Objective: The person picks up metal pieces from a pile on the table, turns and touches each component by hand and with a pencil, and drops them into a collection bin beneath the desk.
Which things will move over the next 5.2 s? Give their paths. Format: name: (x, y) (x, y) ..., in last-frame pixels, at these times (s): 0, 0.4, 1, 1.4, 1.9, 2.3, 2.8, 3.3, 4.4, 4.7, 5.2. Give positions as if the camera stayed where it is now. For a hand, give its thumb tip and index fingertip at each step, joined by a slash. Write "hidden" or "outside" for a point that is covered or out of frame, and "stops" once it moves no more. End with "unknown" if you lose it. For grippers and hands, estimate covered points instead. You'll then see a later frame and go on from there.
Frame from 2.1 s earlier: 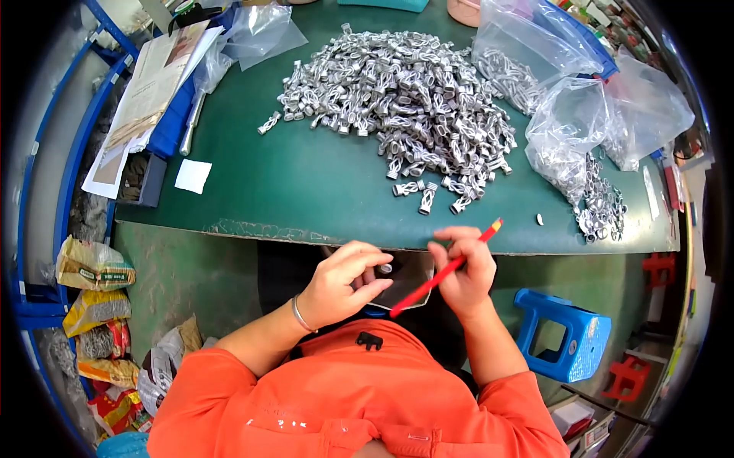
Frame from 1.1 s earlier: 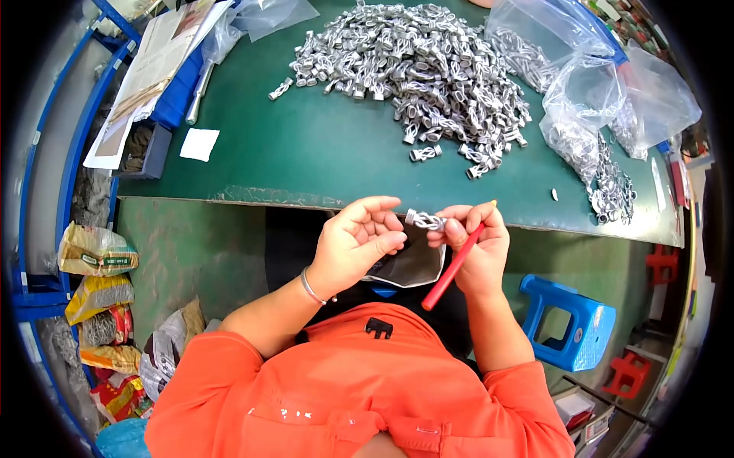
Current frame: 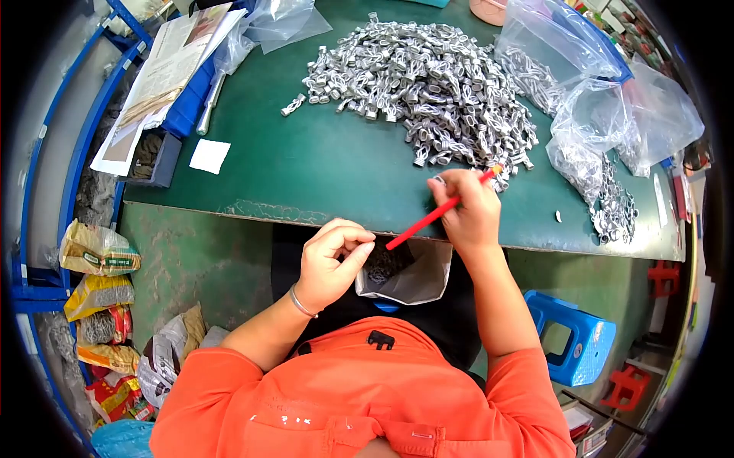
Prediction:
red pencil: (444, 207) (454, 274) (482, 219) (471, 253) (450, 276) (483, 221) (486, 257) (463, 281) (491, 216) (492, 222) (459, 289)
silver metal piece: (439, 181) (413, 244) hidden hidden hidden hidden hidden hidden hidden hidden hidden
silver metal piece: (487, 193) (487, 193) (481, 195) (439, 218) (421, 248) (413, 266) (410, 261) hidden hidden hidden hidden
silver metal piece: (478, 178) (478, 178) (478, 178) (478, 178) (478, 178) (478, 178) (463, 212) (430, 245) hidden hidden hidden
silver metal piece: hidden hidden hidden hidden hidden hidden hidden hidden (479, 184) (480, 185) (419, 253)
left hand: (368, 246)/(369, 239) (399, 260)/(397, 234) (400, 267)/(406, 252) (402, 256)/(404, 224) (405, 265)/(406, 245) (400, 266)/(402, 254) (399, 273)/(391, 258) (410, 257)/(411, 232) (403, 263)/(404, 257) (403, 262)/(407, 254) (408, 261)/(412, 242)
right hand: (433, 186)/(452, 192) (431, 239)/(454, 241) (474, 200)/(489, 198) (461, 211)/(476, 214) (432, 258)/(459, 255) (481, 199)/(493, 200) (479, 216)/(494, 225) (442, 256)/(467, 256) (479, 194)/(498, 191) (489, 187)/(501, 193) (436, 252)/(456, 249)

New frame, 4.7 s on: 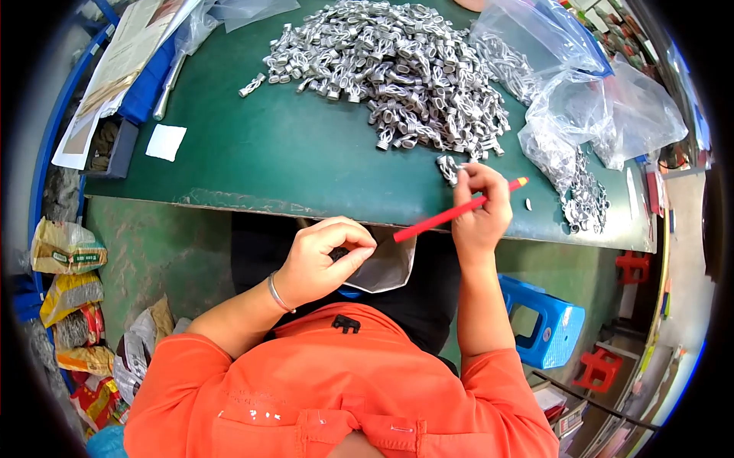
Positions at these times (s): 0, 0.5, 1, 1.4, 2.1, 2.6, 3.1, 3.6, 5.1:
red pencil: (460, 210) (425, 280) (458, 212) (468, 250) (449, 226) (500, 193) (492, 207) (487, 212) (377, 257)
silver metal piece: (448, 171) (382, 242) hidden hidden hidden hidden hidden hidden hidden
silver metal piece: (450, 168) (450, 168) (450, 168) (423, 207) hidden hidden hidden hidden hidden
pile of silver metal pieces: (399, 69) (399, 69) (399, 69) (399, 69) (399, 69) (399, 69) (413, 76) (404, 70) (391, 94)
left hand: (365, 251)/(369, 243) (370, 252)/(375, 231) (371, 257)/(374, 244) (369, 246)/(375, 222) (351, 246)/(354, 227) (338, 219)/(340, 203) (446, 17)/(441, 5) (436, 52)/(439, 33) (346, 174)/(361, 129)
right hand: (457, 174)/(471, 180) (400, 242)/(422, 238) (455, 187)/(470, 192) (448, 203)/(463, 209) (443, 199)/(457, 205) (511, 180)/(514, 172) (501, 180)/(506, 183) (483, 182)/(499, 184) (364, 240)/(370, 237)

